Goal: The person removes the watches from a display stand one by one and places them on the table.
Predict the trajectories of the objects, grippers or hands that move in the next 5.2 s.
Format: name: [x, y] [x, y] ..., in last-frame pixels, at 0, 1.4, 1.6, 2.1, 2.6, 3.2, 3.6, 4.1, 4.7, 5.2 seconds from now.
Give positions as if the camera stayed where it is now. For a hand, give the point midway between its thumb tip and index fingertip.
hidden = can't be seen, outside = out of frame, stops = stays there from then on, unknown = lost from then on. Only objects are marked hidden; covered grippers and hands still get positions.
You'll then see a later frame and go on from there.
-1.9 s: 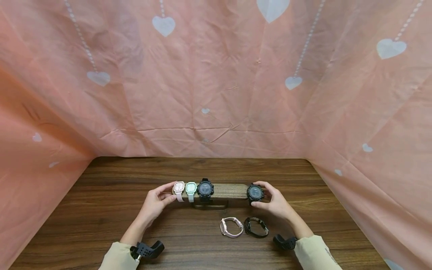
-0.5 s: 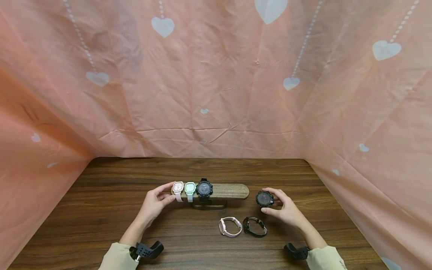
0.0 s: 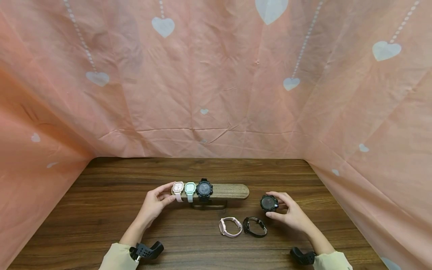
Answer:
black round sports watch: [269, 203] [277, 220] [277, 221] [277, 224] [278, 225] [276, 227] [276, 227] [276, 227] [276, 227] hidden
right hand: [271, 203] [276, 220] [276, 222] [275, 223] [276, 223] [268, 210] [261, 201] [255, 195] [248, 192] [245, 192]

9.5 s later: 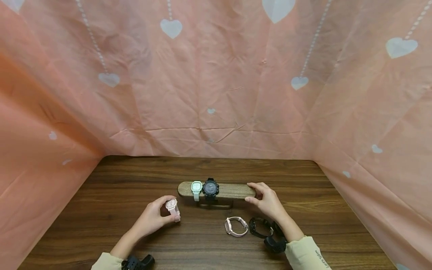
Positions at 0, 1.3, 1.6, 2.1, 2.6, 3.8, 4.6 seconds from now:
pink square watch: [172, 207] [209, 224] [210, 225] [211, 232] stops
left hand: [182, 208] [218, 226] [219, 226] [215, 232] [215, 232] [193, 194] [198, 188]

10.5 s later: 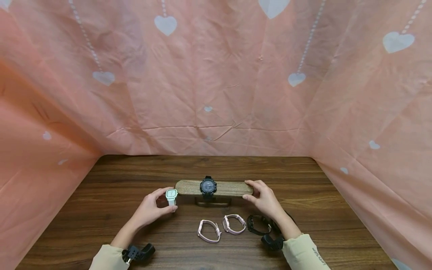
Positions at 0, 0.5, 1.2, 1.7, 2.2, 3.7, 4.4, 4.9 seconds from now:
mint green square watch: [171, 196] [169, 202] [178, 213] [182, 218] [185, 222] [179, 232] stops
left hand: [179, 198] [177, 205] [186, 216] [190, 221] [192, 223] [181, 233] [180, 224] [178, 203]

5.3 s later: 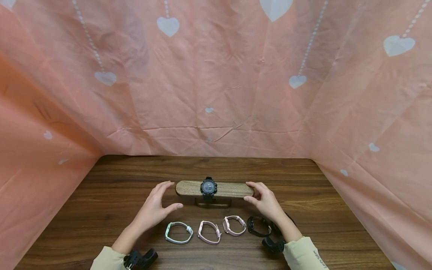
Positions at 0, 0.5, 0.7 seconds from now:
left hand: [183, 194] [197, 189] [201, 188]

